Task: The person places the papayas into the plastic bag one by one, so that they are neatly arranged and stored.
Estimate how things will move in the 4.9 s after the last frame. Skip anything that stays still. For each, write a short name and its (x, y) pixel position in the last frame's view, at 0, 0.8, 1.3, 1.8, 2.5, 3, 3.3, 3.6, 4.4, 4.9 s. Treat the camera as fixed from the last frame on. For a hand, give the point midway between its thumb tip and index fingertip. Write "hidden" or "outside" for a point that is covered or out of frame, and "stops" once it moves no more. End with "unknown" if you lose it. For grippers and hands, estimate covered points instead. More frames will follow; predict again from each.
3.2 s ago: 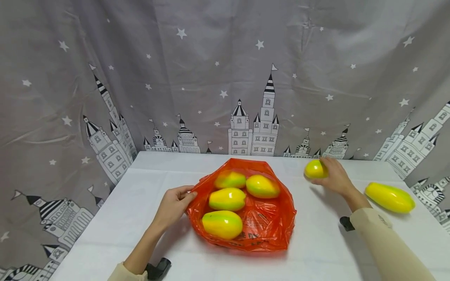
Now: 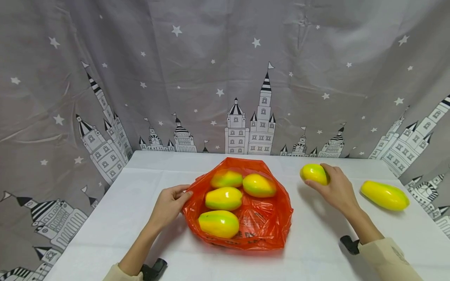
yellow-green papaya: (314, 175) (315, 190) (308, 197) (303, 199) (294, 199) (285, 202) (275, 206) (266, 208) (253, 198) (255, 199)
right hand: (305, 172) (303, 186) (296, 193) (291, 195) (281, 195) (272, 198) (261, 203) (254, 206) (241, 198) (243, 200)

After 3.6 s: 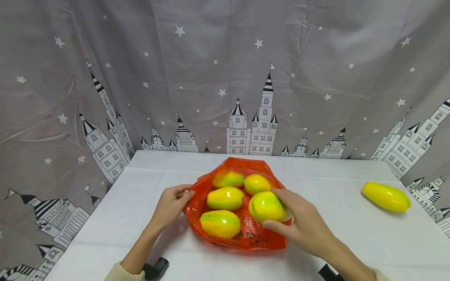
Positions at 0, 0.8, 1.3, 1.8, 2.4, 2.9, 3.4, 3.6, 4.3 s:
yellow-green papaya: (268, 208) (255, 198) (256, 199) stops
right hand: (256, 206) (243, 197) (244, 200) (246, 197) (246, 199) (246, 198) (246, 198) (247, 197) (249, 195)

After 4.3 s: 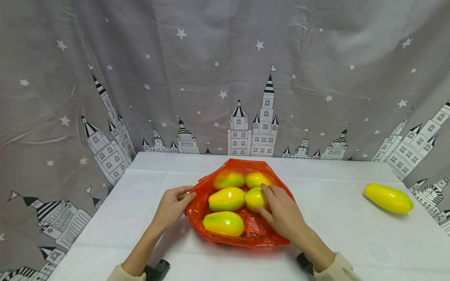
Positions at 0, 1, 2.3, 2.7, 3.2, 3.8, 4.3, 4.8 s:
right hand: (250, 196) (286, 212) (347, 211) (364, 207) (379, 201) (379, 187) (371, 188) (372, 191)

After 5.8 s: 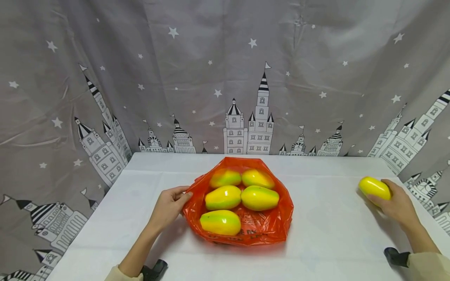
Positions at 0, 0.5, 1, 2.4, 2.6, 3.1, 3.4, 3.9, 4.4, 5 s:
yellow-green papaya: (377, 190) (374, 190) (372, 195) (357, 210) (352, 213) (346, 220) (337, 224) (317, 228) (287, 220) (268, 217)
right hand: (367, 187) (366, 187) (364, 189) (345, 206) (341, 208) (334, 216) (325, 219) (303, 224) (273, 217) (254, 213)

